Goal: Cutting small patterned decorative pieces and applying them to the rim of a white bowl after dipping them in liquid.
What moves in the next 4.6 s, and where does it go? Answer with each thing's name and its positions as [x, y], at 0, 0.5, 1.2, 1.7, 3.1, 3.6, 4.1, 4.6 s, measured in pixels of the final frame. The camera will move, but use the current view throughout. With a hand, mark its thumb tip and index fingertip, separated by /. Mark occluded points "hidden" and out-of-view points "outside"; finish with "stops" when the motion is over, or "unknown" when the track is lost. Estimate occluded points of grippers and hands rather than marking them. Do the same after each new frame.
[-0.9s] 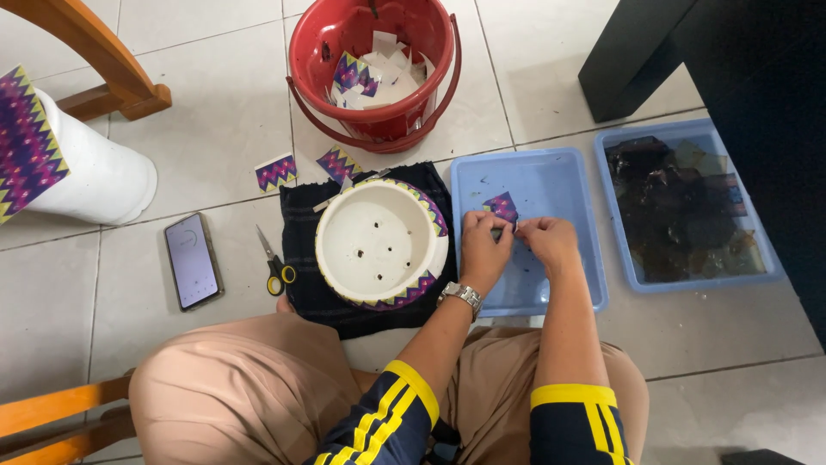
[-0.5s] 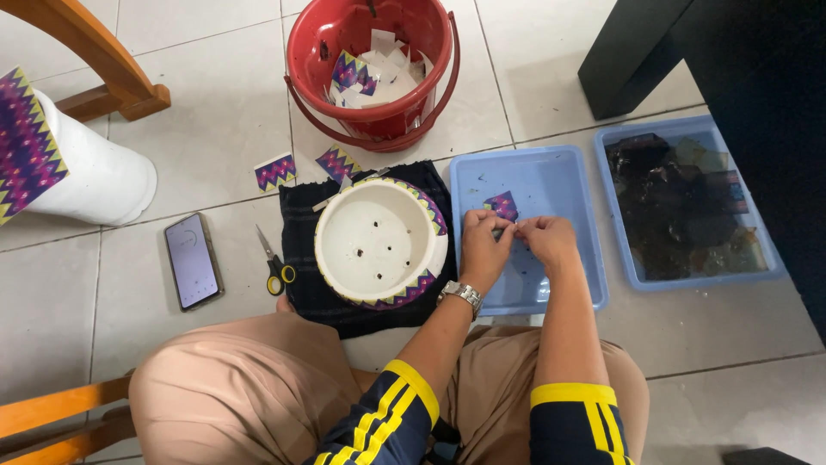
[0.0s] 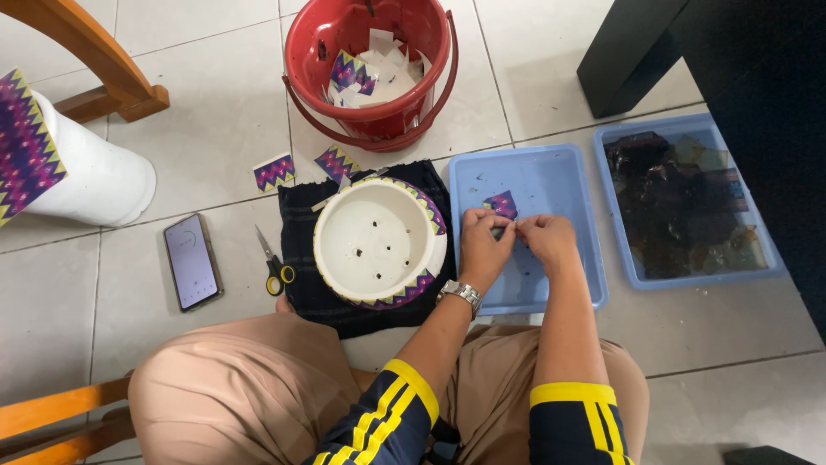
small purple zigzag-patterned paper piece: [501, 207] [505, 207] outside [350, 42] stops
left hand: [512, 226]/[507, 227] [516, 229]/[511, 223] outside [480, 164]/[507, 142] [260, 324]/[234, 277] [300, 232]/[282, 190] [288, 219]/[286, 206] [352, 174]/[319, 155]
right hand: [521, 227]/[516, 230] [525, 221]/[521, 226] [558, 198]/[550, 199] [542, 200]/[534, 193] [569, 235]/[599, 125] [376, 435]/[394, 371] [442, 243]/[448, 210] [458, 249]/[464, 232]

